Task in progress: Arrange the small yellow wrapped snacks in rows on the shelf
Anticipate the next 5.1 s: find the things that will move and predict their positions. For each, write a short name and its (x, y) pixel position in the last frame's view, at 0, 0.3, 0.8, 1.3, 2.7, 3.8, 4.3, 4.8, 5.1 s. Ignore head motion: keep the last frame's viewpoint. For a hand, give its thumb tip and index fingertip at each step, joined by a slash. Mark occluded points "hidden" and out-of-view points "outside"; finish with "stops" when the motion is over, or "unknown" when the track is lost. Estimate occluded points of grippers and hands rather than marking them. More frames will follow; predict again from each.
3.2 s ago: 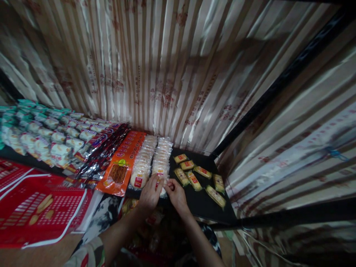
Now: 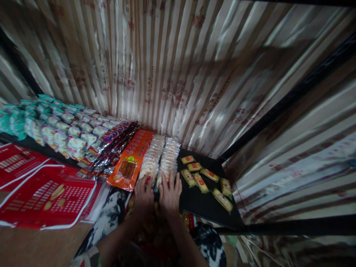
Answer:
left hand: (150, 188)/(152, 177) (152, 176)/(149, 164) (153, 176)/(152, 163) (153, 177)/(151, 166) (166, 185)/(168, 174) (164, 182)/(165, 172) stops
right hand: (162, 185)/(162, 174) (160, 180)/(162, 170) (159, 179)/(161, 170) (162, 180)/(164, 169) (187, 149)/(185, 146) unknown

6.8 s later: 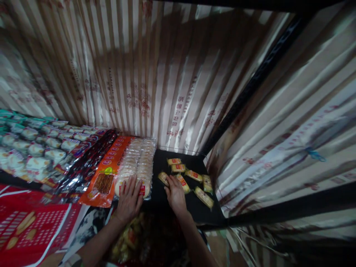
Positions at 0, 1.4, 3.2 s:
small yellow wrapped snack: (165, 179) (169, 166) (159, 145)
left hand: (140, 195)/(143, 182) (166, 169)/(165, 167) (166, 155)/(168, 154)
right hand: (167, 186)/(166, 176) (173, 169)/(176, 171) (171, 151)/(170, 148)

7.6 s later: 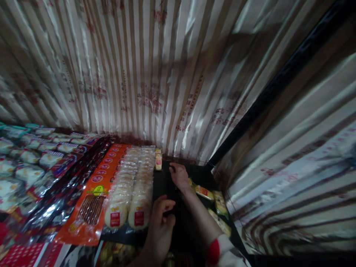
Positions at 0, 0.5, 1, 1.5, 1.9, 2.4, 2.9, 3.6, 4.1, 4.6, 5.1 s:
small yellow wrapped snack: (190, 182) (183, 185) (176, 186) (162, 176) (158, 170) (157, 165) stops
small yellow wrapped snack: (190, 203) (190, 203) (190, 203) (190, 203) (190, 203) (190, 203) hidden hidden (189, 205) (175, 202) (160, 173)
left hand: (171, 218)/(174, 205) (176, 217)/(178, 207) (176, 207)/(176, 196) (170, 195)/(163, 180) (169, 192)/(162, 179) unknown
right hand: (171, 168)/(170, 164) (186, 182)/(182, 179) (180, 181)/(172, 177) (165, 175)/(161, 169) (161, 169)/(158, 161) (160, 162)/(159, 159) (161, 162)/(163, 156) (165, 168)/(166, 161) (190, 199)/(189, 199) (176, 201)/(174, 194) (163, 179)/(164, 170)

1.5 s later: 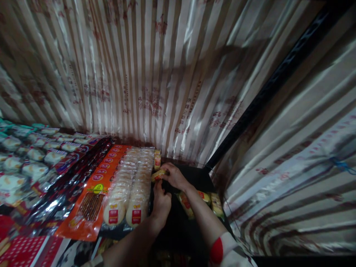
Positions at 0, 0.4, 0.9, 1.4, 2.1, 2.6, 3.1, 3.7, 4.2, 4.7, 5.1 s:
small yellow wrapped snack: (159, 174) (156, 169) (156, 165) stops
small yellow wrapped snack: (186, 205) (186, 205) (186, 205) hidden hidden (185, 204) (172, 200) (158, 172) stops
right hand: (163, 176)/(160, 170) (160, 169)/(157, 161) (159, 163)/(158, 159) (160, 163)/(162, 157) (163, 169)/(165, 162) (187, 199)/(186, 200) (174, 201)/(172, 195) (161, 179)/(163, 171) (161, 179)/(160, 170) (194, 191)/(189, 183) (201, 200)/(191, 192)

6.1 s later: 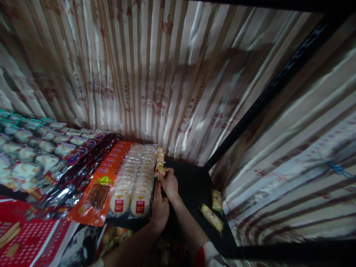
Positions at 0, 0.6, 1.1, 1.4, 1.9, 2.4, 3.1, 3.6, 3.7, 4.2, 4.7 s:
small yellow wrapped snack: (212, 218) (212, 218) (207, 214) (203, 216) (172, 207) (162, 191) (158, 180) stops
small yellow wrapped snack: (217, 200) (217, 200) (217, 200) (217, 200) (217, 200) (217, 200) (217, 200) (217, 200) (217, 200) (201, 197) (178, 213)
left hand: (164, 200)/(161, 181) (161, 196)/(160, 180) (167, 206)/(166, 191) (170, 219)/(172, 204) (169, 220)/(169, 204) (161, 208)/(160, 192) (162, 200)/(160, 188) (162, 200)/(159, 189) (163, 203)/(160, 191) (167, 214)/(168, 205) (166, 217)/(162, 200)
right hand: (161, 173)/(165, 172) (161, 176)/(161, 174) (204, 209)/(203, 203) (207, 224)/(204, 215) (177, 211)/(174, 208) (164, 195)/(163, 189) (160, 186)/(160, 181) (176, 190)/(176, 184) (191, 195)/(191, 188) (198, 207)/(196, 198) (187, 213)/(183, 207)

